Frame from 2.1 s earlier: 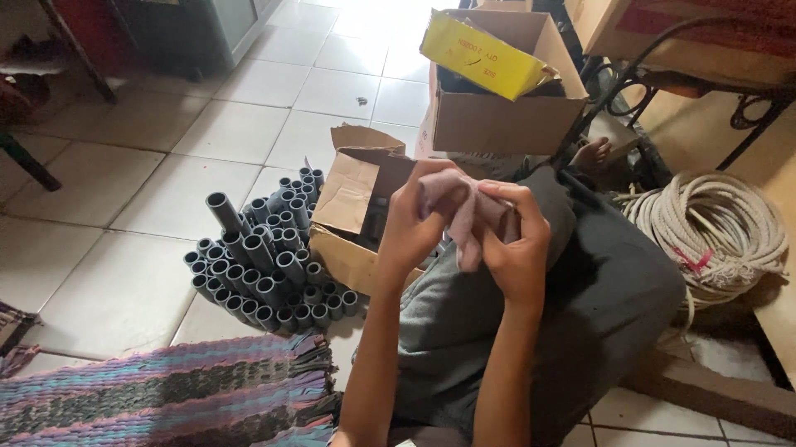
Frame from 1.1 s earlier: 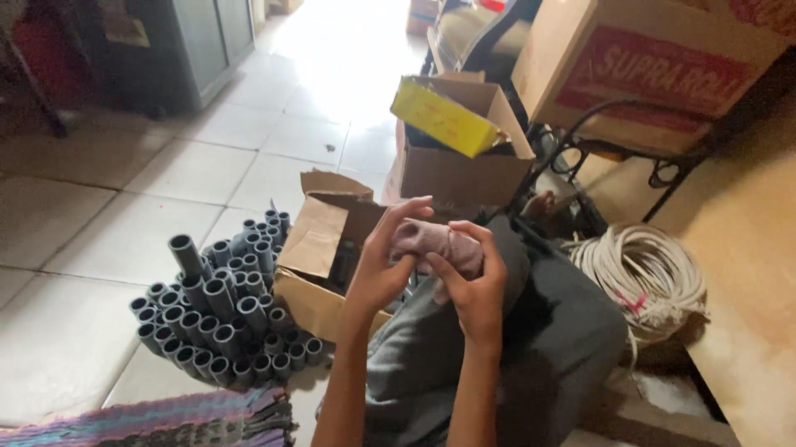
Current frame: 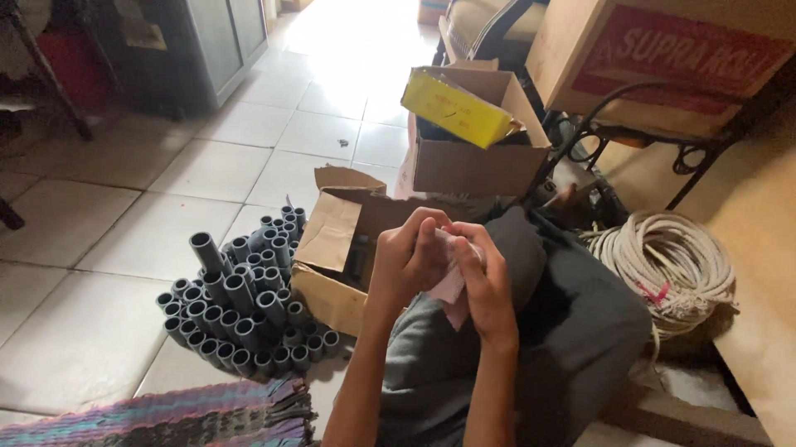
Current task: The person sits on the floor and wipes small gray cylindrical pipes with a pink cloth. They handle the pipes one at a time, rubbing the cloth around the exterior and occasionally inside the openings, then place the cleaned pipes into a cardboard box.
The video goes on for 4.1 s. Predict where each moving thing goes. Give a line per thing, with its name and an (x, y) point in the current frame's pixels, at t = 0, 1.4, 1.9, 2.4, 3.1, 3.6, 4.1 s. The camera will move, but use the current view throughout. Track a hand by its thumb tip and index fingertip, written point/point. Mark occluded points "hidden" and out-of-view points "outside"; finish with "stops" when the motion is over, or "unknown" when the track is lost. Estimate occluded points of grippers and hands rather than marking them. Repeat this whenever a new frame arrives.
pink cloth: (451, 271) (414, 220) (376, 252) (601, 343) (424, 257) (432, 205) (180, 259)
short gray pipe: hidden hidden hidden hidden (441, 316) (391, 301) (442, 210)
left hand: (427, 224)/(447, 229) (428, 254)/(429, 224) (418, 267)/(418, 241) (562, 320)/(603, 295) (435, 248)/(432, 233) (406, 217)/(408, 204) (232, 252)/(212, 219)
right hand: (455, 238)/(441, 235) (417, 262)/(427, 222) (383, 267)/(438, 214) (617, 310)/(644, 270) (468, 257)/(449, 243) (415, 282)/(404, 279) (453, 197)/(454, 195)

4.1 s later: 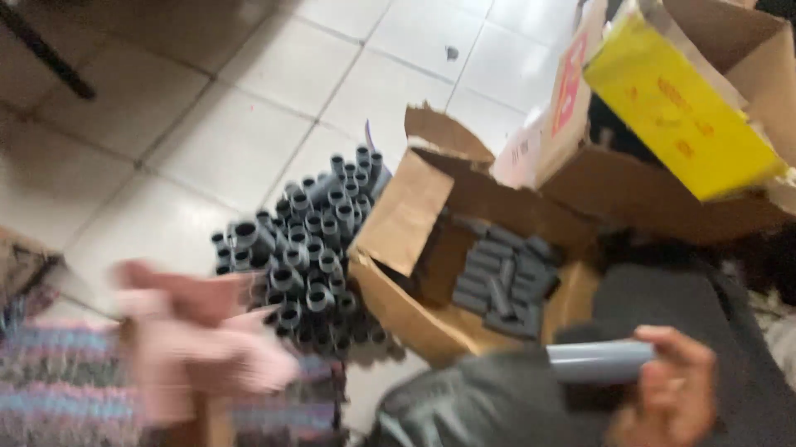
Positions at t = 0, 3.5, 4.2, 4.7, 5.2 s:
pink cloth: (199, 338) hidden (168, 339) (329, 446) outside
short gray pipe: (601, 361) (453, 290) (429, 373) (408, 429) (394, 431)
right hand: (636, 365)/(632, 336) (468, 292)/(467, 261) (446, 363)/(432, 368) (418, 445)/(423, 409) outside/(408, 411)

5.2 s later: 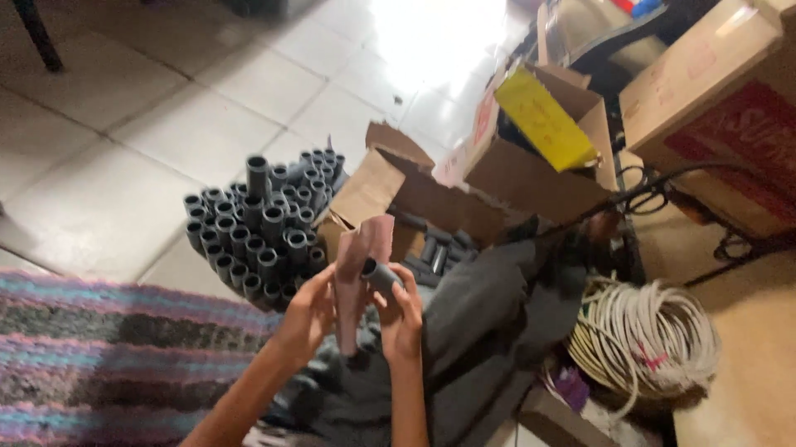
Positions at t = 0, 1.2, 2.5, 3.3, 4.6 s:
pink cloth: (357, 267) (363, 276) (342, 288) (362, 254) (401, 306)
short gray pipe: (382, 278) (392, 288) (378, 283) (375, 283) (410, 289)
left hand: (334, 270)/(356, 253) (355, 278)/(353, 278) (361, 267)/(364, 258) (384, 282)/(381, 231) (411, 281)/(384, 217)
right hand: (395, 287)/(390, 268) (404, 295)/(394, 279) (381, 291)/(376, 275) (373, 292)/(371, 274) (412, 294)/(406, 279)

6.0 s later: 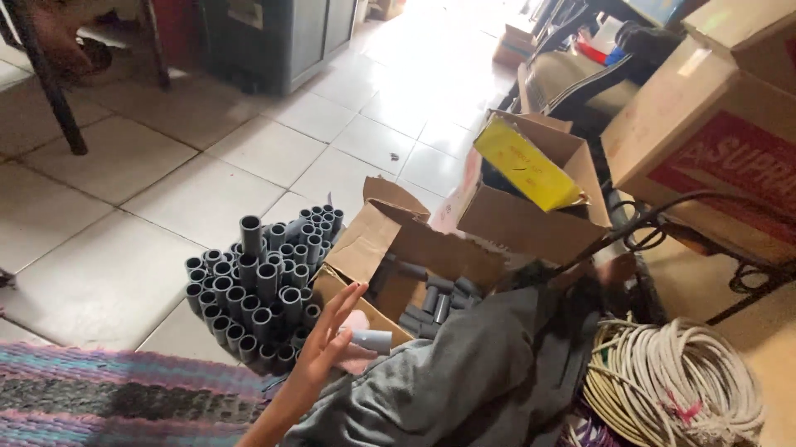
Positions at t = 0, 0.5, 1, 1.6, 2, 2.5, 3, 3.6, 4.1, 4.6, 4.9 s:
pink cloth: (354, 343) (347, 347) (347, 349) (299, 335) (303, 340) (297, 346) (302, 350) (308, 351) (344, 344) (336, 335) (342, 348)
short gray pipe: (367, 340) (356, 337) (360, 340) (345, 368) (343, 369) (341, 374) (343, 368) (348, 359) (385, 369) (367, 364) (381, 360)
left hand: (348, 330)/(354, 285) (343, 332)/(351, 289) (341, 335)/(354, 288) (338, 365)/(359, 325) (339, 366)/(359, 327) (334, 375)/(354, 338) (338, 374)/(353, 330) (343, 360)/(358, 318) (384, 396)/(407, 361) (361, 365)/(375, 320) (376, 379)/(390, 333)

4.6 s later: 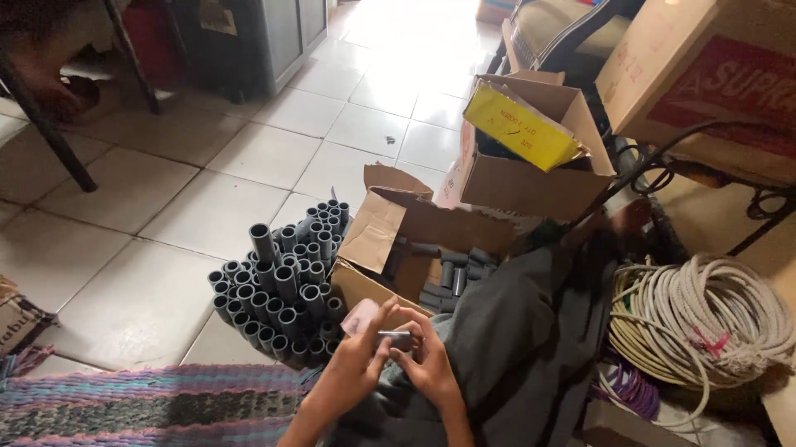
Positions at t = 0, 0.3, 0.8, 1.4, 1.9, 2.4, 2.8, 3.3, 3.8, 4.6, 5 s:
pink cloth: (362, 318) (370, 328) (377, 341) (346, 322) (364, 326) (368, 324) (368, 325) (373, 348) (387, 334) (363, 332) (365, 327)
short gray pipe: (396, 340) (407, 334) (408, 330) (399, 320) (391, 329) (395, 327) (393, 325) (377, 331) (417, 315) (437, 323) (433, 324)
left hand: (389, 342)/(396, 298) (406, 352)/(412, 309) (414, 374)/(431, 336) (363, 362)/(401, 312) (357, 346)/(381, 297) (361, 344)/(386, 291) (360, 343)/(383, 290) (371, 333)/(375, 288) (367, 304)/(364, 266) (380, 352)/(385, 349) (367, 346)/(375, 339)
right hand: (392, 345)/(398, 312) (411, 334)/(415, 322) (427, 322)/(426, 323) (405, 327)/(401, 309) (397, 341)/(390, 318) (399, 336)/(395, 317) (397, 332)/(391, 314) (394, 335)/(390, 331) (445, 325)/(448, 302) (448, 318)/(452, 299) (444, 317)/(447, 298)

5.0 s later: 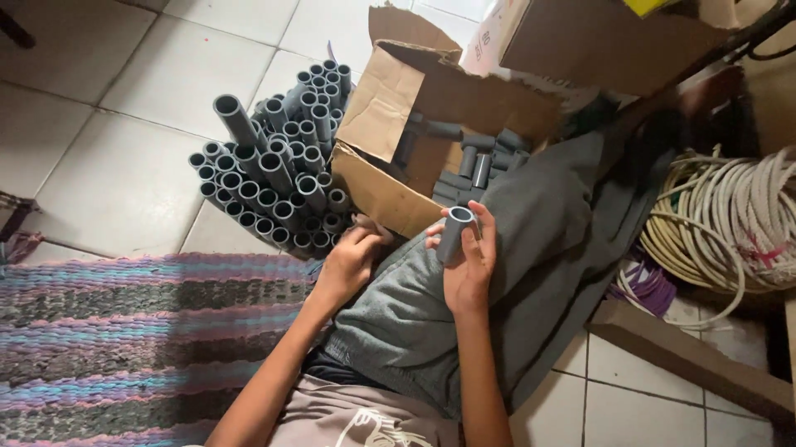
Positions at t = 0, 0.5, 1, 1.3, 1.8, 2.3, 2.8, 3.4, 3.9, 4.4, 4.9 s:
pink cloth: (371, 228) (379, 238) (404, 241) (405, 274) (383, 249) (388, 268) (383, 249) (382, 252) (382, 242) (395, 252) (380, 240)
short gray pipe: (454, 235) (451, 239) (433, 262) (428, 270) (404, 248) (404, 266) (401, 250) (400, 253) (395, 257) (400, 263) (390, 254)
left hand: (373, 249)/(382, 242) (370, 237)/(369, 230) (397, 242)/(400, 207) (393, 252)/(406, 209) (358, 222)/(389, 194) (372, 250)/(392, 207) (362, 235)/(378, 197) (364, 239)/(377, 197) (350, 230)/(379, 202) (367, 247)/(399, 229) (348, 233)/(380, 214)
right hand: (469, 228)/(474, 203) (459, 231)/(459, 211) (411, 260)/(417, 243) (406, 269)/(408, 252) (415, 263)/(420, 240) (417, 256)/(421, 267) (427, 257)/(420, 240) (418, 257)/(416, 240) (418, 261)/(421, 243) (420, 255)/(424, 275) (407, 267)/(409, 243)

